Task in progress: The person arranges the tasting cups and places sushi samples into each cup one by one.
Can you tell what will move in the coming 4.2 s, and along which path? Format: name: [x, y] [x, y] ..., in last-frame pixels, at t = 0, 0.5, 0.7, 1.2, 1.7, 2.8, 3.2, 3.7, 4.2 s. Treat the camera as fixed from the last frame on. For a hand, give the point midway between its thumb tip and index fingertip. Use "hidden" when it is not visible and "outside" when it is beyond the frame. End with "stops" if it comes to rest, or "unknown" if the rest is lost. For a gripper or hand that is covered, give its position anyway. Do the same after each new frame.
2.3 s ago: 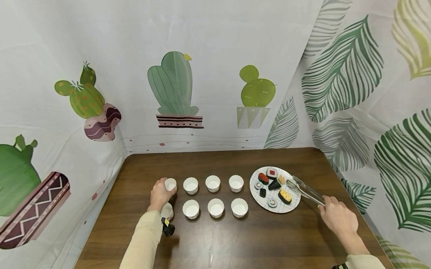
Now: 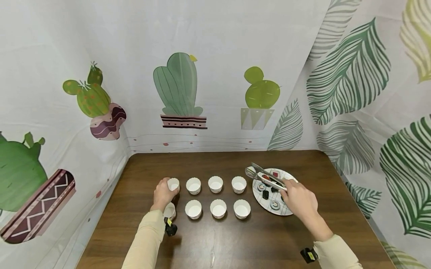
metal tongs: [267, 178] [248, 177] [242, 177] [227, 177] [210, 176] [190, 180] [187, 181] stops
white and yellow sushi piece: [251, 170] [233, 171] [227, 172] [212, 173] [195, 173] [176, 179] [174, 181] stops
right hand: [285, 186] [265, 184] [258, 183] [243, 181] [225, 179] [204, 182] stops

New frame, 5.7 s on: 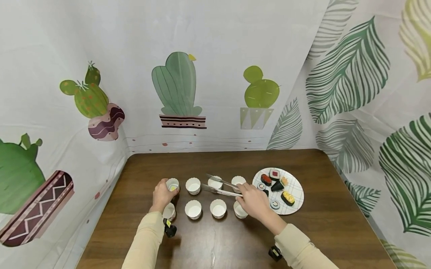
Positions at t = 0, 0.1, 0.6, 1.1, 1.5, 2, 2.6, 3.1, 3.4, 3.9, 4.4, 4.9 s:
metal tongs: [223, 188] [226, 188] [249, 190] [272, 195] [280, 200] [281, 201] [282, 201] [282, 201] [284, 201] [286, 201] stops
left hand: [173, 185] [173, 185] [174, 185] [174, 185] [174, 185] [174, 185] [174, 185] [173, 184] [173, 183] [180, 178] [191, 178] [197, 181]
right hand: [239, 192] [243, 194] [265, 198] [288, 205] [298, 211] [299, 211] [300, 211] [301, 211] [303, 212] [304, 211] stops

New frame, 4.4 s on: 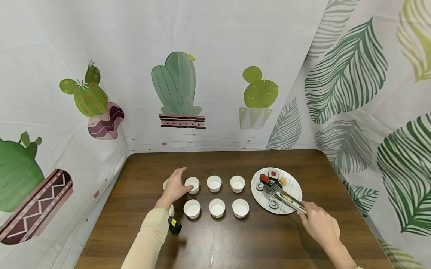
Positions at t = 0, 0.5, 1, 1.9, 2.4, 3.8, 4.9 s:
metal tongs: [285, 199] [284, 198] [279, 195] [265, 188] [251, 183] [217, 182] [206, 184]
small black seaweed roll: [268, 189] [267, 187] [261, 184] [249, 178] [235, 175] [202, 178] [192, 182]
right hand: [302, 208] [302, 207] [297, 205] [283, 197] [269, 191] [233, 187] [222, 188]

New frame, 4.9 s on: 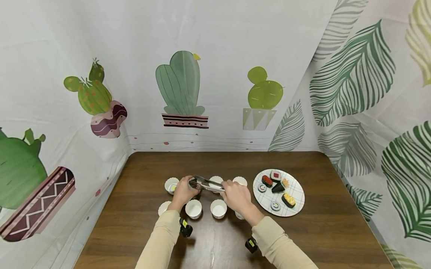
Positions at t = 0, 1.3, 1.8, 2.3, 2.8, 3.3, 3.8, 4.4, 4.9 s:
metal tongs: [208, 185] [216, 185] [229, 187] [248, 187] [265, 188] [274, 194] [275, 195] stops
right hand: [225, 189] [232, 191] [245, 194] [264, 195] [281, 199] [290, 204] [293, 206] stops

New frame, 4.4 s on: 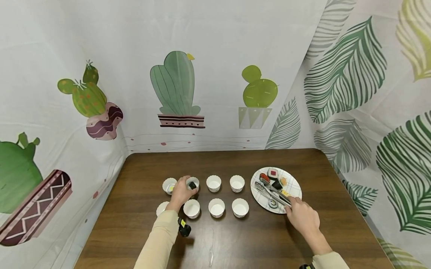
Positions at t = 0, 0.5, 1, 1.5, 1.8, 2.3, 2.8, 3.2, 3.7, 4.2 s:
round white sushi roll with red center: [259, 185] [259, 185] [260, 184] [260, 183] [260, 182] [260, 182] [259, 181] [259, 181] [257, 179] [255, 177]
left hand: [195, 183] [195, 184] [196, 182] [199, 178] [204, 176] [214, 175] [215, 177] [215, 178] stops

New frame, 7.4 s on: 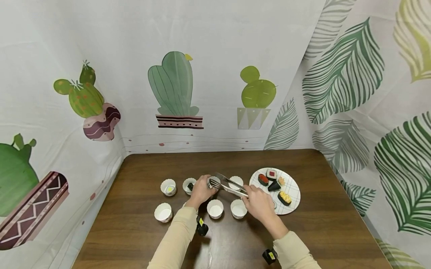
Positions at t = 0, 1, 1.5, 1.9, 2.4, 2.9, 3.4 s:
metal tongs: [229, 186] [247, 184] [260, 182] [268, 183] [271, 184] stops
right hand: [245, 193] [262, 192] [276, 192] [285, 191] [288, 194] [291, 196] [292, 197]

